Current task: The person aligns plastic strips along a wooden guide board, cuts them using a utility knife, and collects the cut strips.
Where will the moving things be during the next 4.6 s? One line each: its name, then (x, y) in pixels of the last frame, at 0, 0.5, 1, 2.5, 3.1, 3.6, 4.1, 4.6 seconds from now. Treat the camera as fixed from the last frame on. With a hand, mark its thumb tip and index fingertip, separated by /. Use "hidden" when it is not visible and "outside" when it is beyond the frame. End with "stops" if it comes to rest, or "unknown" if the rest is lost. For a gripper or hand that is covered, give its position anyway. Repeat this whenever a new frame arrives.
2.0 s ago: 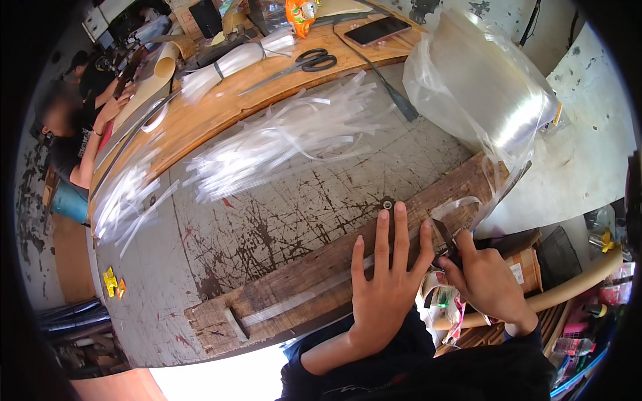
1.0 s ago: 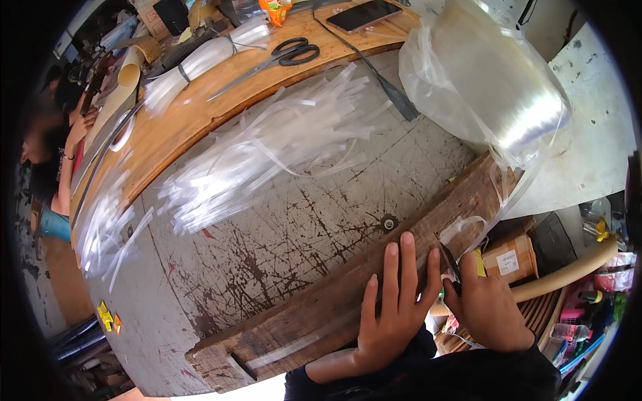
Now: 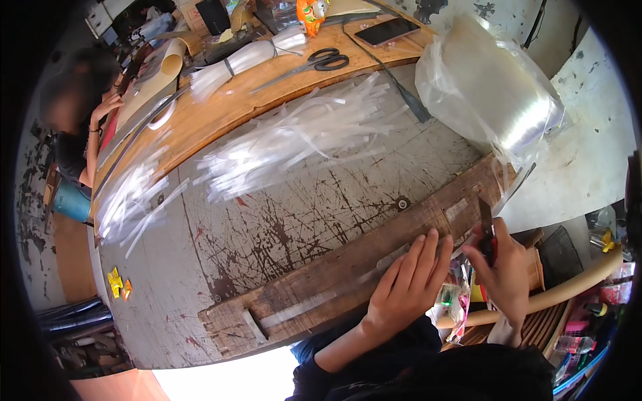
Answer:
red and black utility knife: (488, 241) (474, 280) (469, 95) (393, 327) (393, 322) (395, 317) (393, 323) (460, 300)
long clear plastic strips: (507, 195) (507, 195) (328, 318) (356, 329) (365, 328) (367, 323) (367, 309) (385, 315)
left hand: (432, 258)/(442, 239) (427, 298)/(431, 298) (376, 304)/(372, 283) (357, 354)/(362, 350) (358, 353)/(360, 342) (377, 360)/(386, 349) (375, 350)/(372, 329) (352, 368)/(345, 361)
right hand: (467, 251)/(483, 237) (436, 290)/(442, 279) (443, 79)/(452, 81) (377, 340)/(365, 326) (380, 338)/(375, 334) (381, 329)/(379, 322) (395, 335)/(393, 328) (451, 320)/(444, 310)

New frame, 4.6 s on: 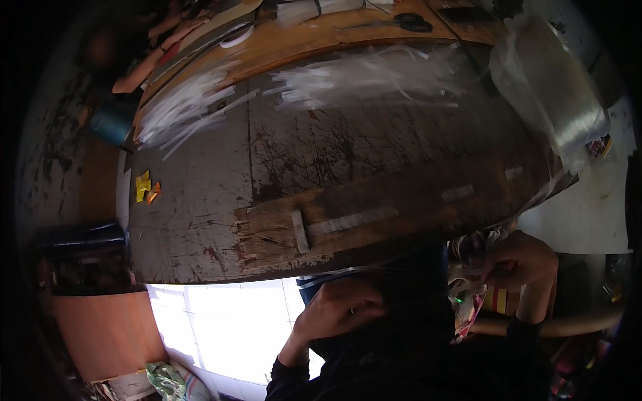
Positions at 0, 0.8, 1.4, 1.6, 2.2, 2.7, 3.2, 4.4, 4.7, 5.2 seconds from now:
red and black utility knife: (502, 267) (420, 253) (355, 197) (357, 200) (356, 200) (358, 204) (516, 165) (541, 150) stops
long clear plastic strips: (421, 271) (371, 256) (316, 228) (319, 227) (319, 226) (326, 226) (409, 209) (434, 200) (439, 198) (509, 174)
left hand: (380, 316)/(376, 306) (372, 281)/(357, 274) (280, 241)/(278, 231) (286, 241)/(282, 234) (285, 243)/(285, 236) (332, 253)/(317, 235) (323, 248)/(314, 238) (319, 243)/(311, 238) (342, 228)/(321, 230) (483, 220)/(490, 182)
right hand: (488, 287)/(485, 274) (388, 282)/(389, 266) (332, 224)/(342, 223) (337, 222)/(359, 228) (334, 220)/(368, 240) (333, 224)/(365, 237) (499, 197)/(502, 183) (525, 173)/(542, 168) stops

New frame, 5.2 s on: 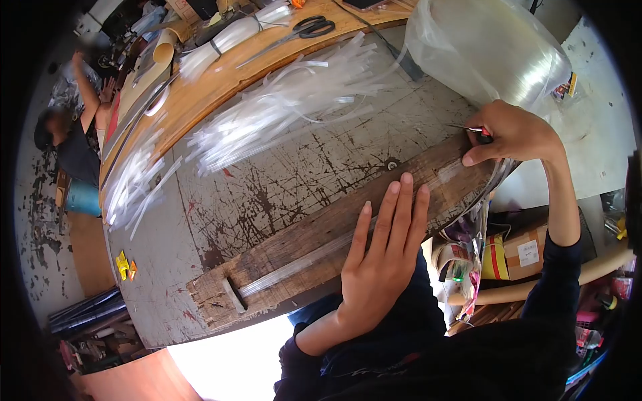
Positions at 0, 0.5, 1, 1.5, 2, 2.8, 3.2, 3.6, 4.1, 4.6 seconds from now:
red and black utility knife: (483, 134) (494, 144) (532, 177) (469, 222) (462, 218) (459, 221) (457, 217) (453, 208) (472, 211) (471, 201)
long clear plastic strips: (446, 173) (344, 243) (474, 158) (472, 160) (469, 159) (465, 158) (466, 155) (465, 162) (481, 169) (481, 169)
cut clear plastic strips: hidden hidden (338, 247) (344, 246) (347, 243) (347, 235) (347, 233) (331, 255) (327, 251) (332, 243)
left hand: (424, 234)/(420, 193) (442, 221)/(448, 176) (454, 217)/(451, 172) (442, 225)/(438, 191) (433, 210)/(431, 189) (437, 194)/(436, 179) (436, 192)/(435, 177) (429, 205)/(420, 180) (431, 231)/(424, 208) (364, 321)/(361, 323)
right hand: (469, 165)/(490, 150) (474, 157)/(491, 126) (514, 184)/(525, 147) (460, 241)/(472, 216) (452, 239)/(468, 220) (448, 239)/(470, 227) (442, 237)/(465, 223) (444, 222)/(466, 213) (446, 213)/(451, 185) (443, 201)/(452, 199)

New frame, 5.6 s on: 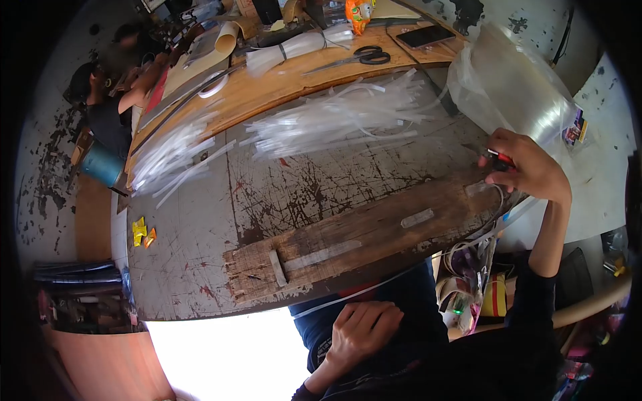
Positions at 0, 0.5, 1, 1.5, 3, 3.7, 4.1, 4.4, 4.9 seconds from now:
red and black utility knife: (503, 161) (504, 185) (369, 236) (308, 231) (485, 178) (516, 154) (514, 159) stops
long clear plastic strips: (485, 186) (478, 189) (332, 261) (288, 263) (383, 239) (417, 219) (417, 219) (410, 220) (416, 220)
left hand: (396, 314)/(393, 311) (399, 319)/(395, 317) (301, 298)/(294, 297) (281, 285)/(278, 281) (325, 282)/(306, 258) (324, 282)/(298, 255) (321, 285)/(297, 258) (387, 260)/(355, 230) (472, 222)/(477, 177)
right hand: (488, 177)/(489, 161) (493, 201)/(498, 189) (350, 261)/(360, 258) (299, 262)/(316, 266) (469, 215)/(472, 200) (500, 173)/(511, 168) (497, 176)/(511, 174) (497, 178)/(510, 168) (496, 175)/(509, 168)

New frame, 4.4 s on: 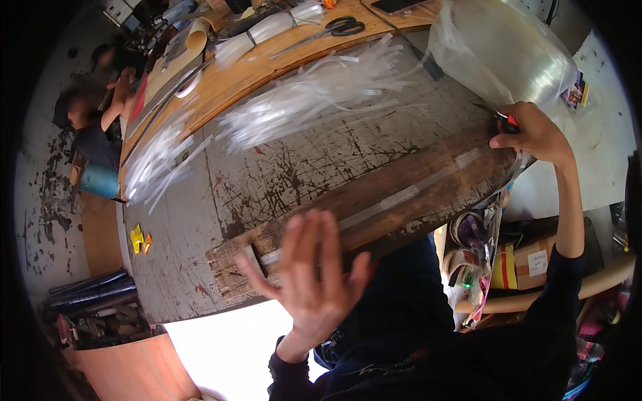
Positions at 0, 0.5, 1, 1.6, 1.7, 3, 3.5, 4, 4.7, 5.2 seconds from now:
red and black utility knife: (509, 122) (508, 123) (518, 113) (484, 205) (481, 204) (477, 194) (484, 182) (470, 169) (424, 61) (464, 268)
long clear plastic strips: (399, 197) (403, 196) (470, 151) (487, 128) (488, 126) (491, 140) (528, 168) (528, 168) (528, 168) (461, 219)
cut clear plastic strips: hidden hidden hidden (362, 220) (363, 219) (364, 220) (359, 219) (354, 220) (357, 91) (341, 114)
left hand: (366, 249)/(326, 218) (469, 197)/(468, 145) (441, 208)/(440, 165) (451, 204)/(449, 170) (451, 202)/(447, 170) (450, 197)/(445, 170) (433, 241)/(439, 218) (325, 284)/(322, 276) (371, 261)/(370, 243) (333, 259)/(330, 252)
right hand: (494, 146)/(508, 134) (492, 142)/(506, 134) (501, 127)/(513, 113) (473, 225)/(491, 211) (471, 223)/(490, 209) (469, 206)/(488, 202) (462, 188)/(471, 162) (456, 176)/(468, 160) (419, 73)/(421, 63) (458, 280)/(434, 272)

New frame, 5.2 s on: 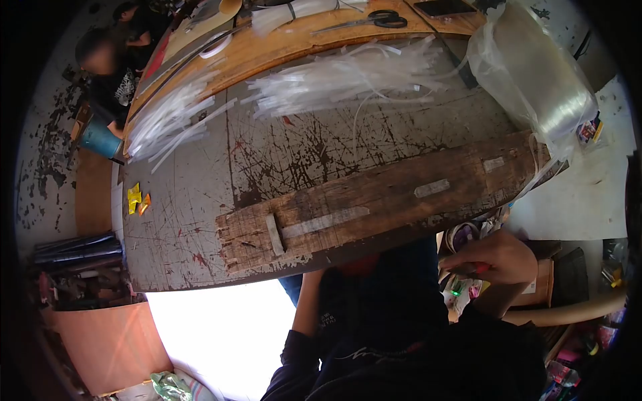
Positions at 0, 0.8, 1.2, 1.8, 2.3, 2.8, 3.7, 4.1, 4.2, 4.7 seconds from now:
red and black utility knife: (478, 267) (409, 271) (469, 252) hidden hidden hidden (520, 87) (463, 121) stops
long clear plastic strips: (497, 213) (377, 275) (371, 280) (406, 305) (376, 297) (389, 270) (300, 189) (316, 157) (318, 130) (328, 31)
left hand: (333, 247)/(330, 239) (367, 296)/(365, 291) (310, 300)/(306, 295) (144, 340)/(156, 346) (373, 302)/(361, 291) (215, 343)/(212, 338) (281, 117)/(257, 62) (339, 284)/(324, 213) (340, 284)/(326, 219) (299, 240)/(281, 223)
right hand: (469, 278)/(450, 266) (399, 287)/(393, 273) (458, 263)/(455, 255) (509, 236)/(514, 239) (387, 338)/(370, 326) (555, 245)/(560, 242) (515, 88)/(513, 73) (470, 121)/(463, 111) (472, 123)/(467, 113) (471, 127)/(464, 110)

